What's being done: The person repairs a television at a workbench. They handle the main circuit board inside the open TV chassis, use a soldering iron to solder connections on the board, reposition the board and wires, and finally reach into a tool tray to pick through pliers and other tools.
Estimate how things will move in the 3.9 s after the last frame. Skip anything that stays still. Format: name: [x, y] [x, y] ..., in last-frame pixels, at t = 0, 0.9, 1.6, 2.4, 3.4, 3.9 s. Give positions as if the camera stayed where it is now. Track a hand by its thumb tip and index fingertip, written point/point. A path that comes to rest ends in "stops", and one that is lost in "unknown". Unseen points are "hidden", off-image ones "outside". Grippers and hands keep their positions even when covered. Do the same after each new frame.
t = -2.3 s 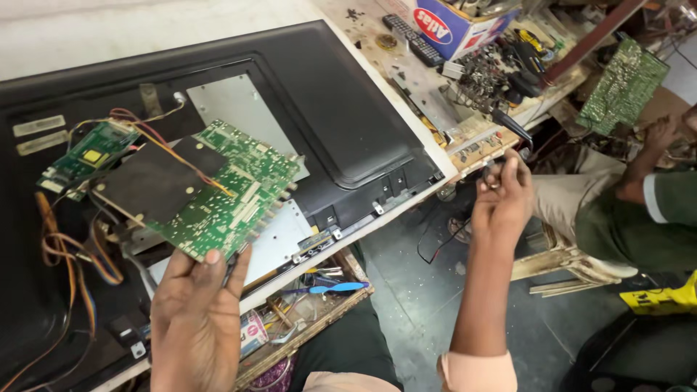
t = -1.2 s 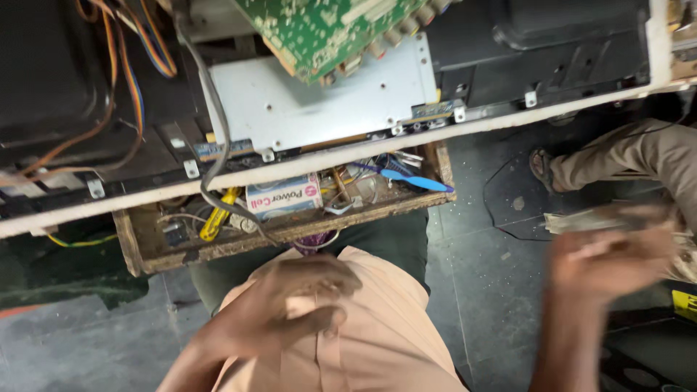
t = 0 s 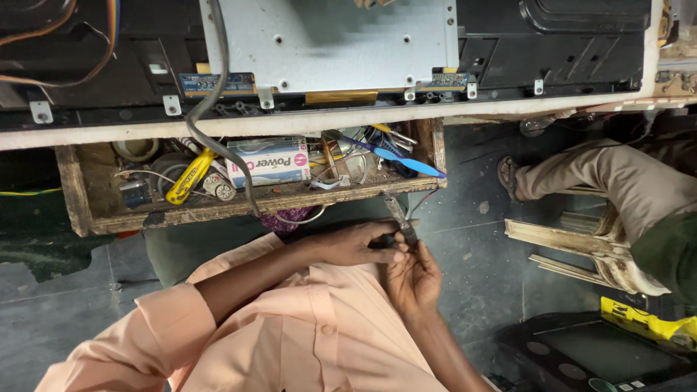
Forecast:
black-handled soldering iron: [404, 225] [378, 234] [371, 228] [369, 224] [375, 225] [379, 224]
metal file with blue-black handle: hidden hidden hidden [412, 250] [399, 191] [406, 211]
bright blue plastic brush: [407, 162] [367, 154] hidden hidden hidden hidden
left hand: [396, 261]/[405, 240] [378, 261]/[376, 260] [373, 251]/[370, 251] [370, 248]/[363, 247] [372, 249]/[363, 249] [375, 249]/[371, 248]
right hand: [424, 241]/[405, 234] [407, 165]/[384, 152] [385, 157]/[393, 142] [409, 266]/[425, 240] [396, 210]/[406, 191] [403, 215]/[416, 197]

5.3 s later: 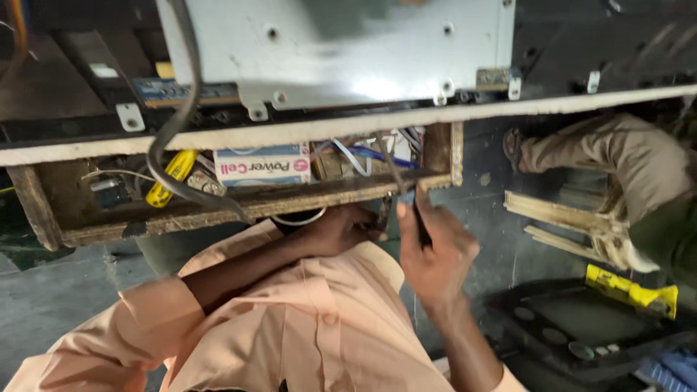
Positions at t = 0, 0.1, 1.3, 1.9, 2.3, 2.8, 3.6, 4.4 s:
metal file with blue-black handle: [406, 198] [414, 209] [422, 212] [414, 203] [419, 197] [404, 213] [423, 210] [432, 201]
left hand: [383, 239]/[377, 232] [381, 239]/[369, 233] [382, 256]/[357, 246] [383, 256]/[375, 254] [386, 254]/[374, 254] [377, 241]/[363, 238] [384, 245]/[374, 240] [379, 256]/[381, 252]
right hand: [403, 215]/[419, 192] [414, 228]/[430, 208] [415, 230]/[434, 207] [410, 218]/[426, 197] [415, 216]/[430, 198] [404, 225]/[423, 205] [421, 225]/[436, 202] [425, 218]/[440, 197]

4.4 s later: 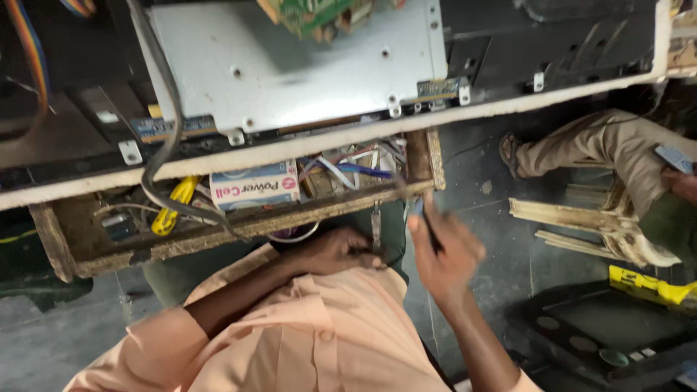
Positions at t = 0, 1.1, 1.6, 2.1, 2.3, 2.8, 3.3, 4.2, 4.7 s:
metal file with blue-black handle: [416, 206] [410, 216] [398, 231] [400, 202] [402, 228] [399, 207] [396, 238] [401, 211] [392, 154]
left hand: [375, 266]/[378, 263] [377, 239]/[374, 236] [379, 243]/[378, 239] [381, 251]/[369, 250] [378, 253]/[370, 254] [378, 250]/[361, 247] [379, 245]/[372, 244] [380, 247]/[383, 245] [387, 264]/[386, 253]
right hand: [412, 222]/[423, 201] [410, 230]/[425, 207] [397, 236]/[407, 209] [402, 220]/[414, 197] [405, 232]/[415, 208] [403, 233]/[413, 210] [397, 241]/[410, 214] [402, 229]/[413, 204] [402, 168]/[402, 142]

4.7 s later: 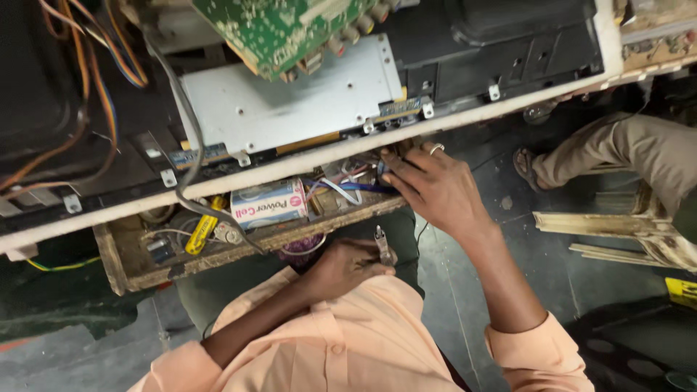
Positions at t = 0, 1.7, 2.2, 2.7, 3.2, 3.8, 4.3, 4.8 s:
large green main circuit board: [289, 29] [289, 29] [289, 29] [289, 29] [289, 29] [289, 29] [289, 29] outside
black-handled soldering iron: [383, 248] hidden hidden hidden outside [542, 32] outside outside
metal file with blue-black handle: [382, 169] [398, 166] stops
left hand: [388, 270]/[387, 261] [396, 229]/[391, 216] [395, 232]/[388, 220] [399, 229]/[393, 217] [400, 236]/[396, 230] [296, 165]/[299, 150] [263, 116]/[250, 68] [251, 89]/[252, 54]

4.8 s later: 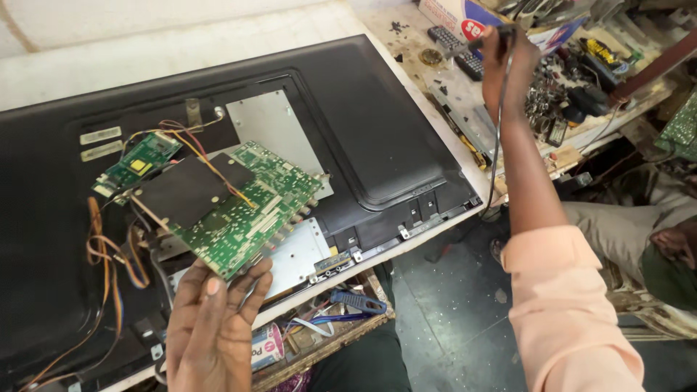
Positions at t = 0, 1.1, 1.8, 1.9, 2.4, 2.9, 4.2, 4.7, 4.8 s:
large green main circuit board: [227, 207] [235, 211] [203, 196] [205, 185] [219, 204] [227, 210] [232, 198] [243, 191] [243, 191]
black-handled soldering iron: [479, 42] [502, 90] [463, 110] [471, 102] [457, 130] [396, 179] [346, 174] [350, 161] [350, 161]
left hand: [213, 283]/[218, 250] [237, 282]/[237, 243] [187, 259]/[217, 233] [188, 246]/[218, 218] [192, 251]/[234, 233] [224, 272]/[242, 253] [233, 254]/[247, 234] [261, 231]/[267, 223] [256, 228]/[267, 222]
right hand: [490, 28]/[492, 35] [548, 104]/[524, 101] [541, 102]/[512, 109] [551, 96]/[528, 107] [536, 126]/[504, 131] [461, 161]/[431, 173] [395, 143]/[375, 151] [398, 126]/[377, 140] [398, 127]/[378, 140]

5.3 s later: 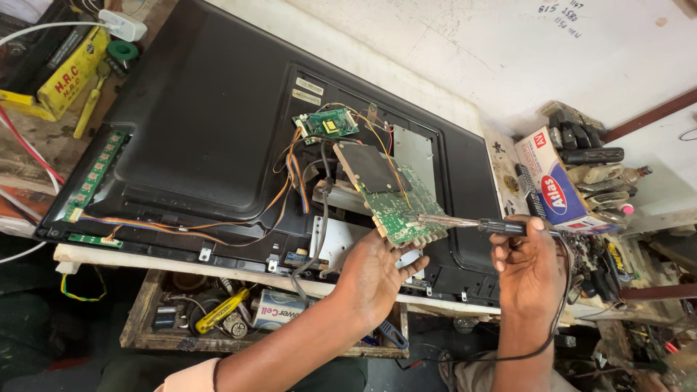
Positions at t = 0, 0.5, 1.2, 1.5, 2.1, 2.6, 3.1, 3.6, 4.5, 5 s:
left hand: [391, 223]/[408, 225] [385, 221]/[403, 222] [382, 222]/[399, 220] stops
right hand: [542, 225]/[514, 222] [540, 225]/[512, 223] [534, 229]/[507, 226] [531, 227]/[506, 225] [539, 228]/[509, 225] [537, 226]/[508, 225] [539, 225]/[515, 223] [542, 216]/[520, 219] [525, 209]/[513, 210] [521, 202]/[505, 208]

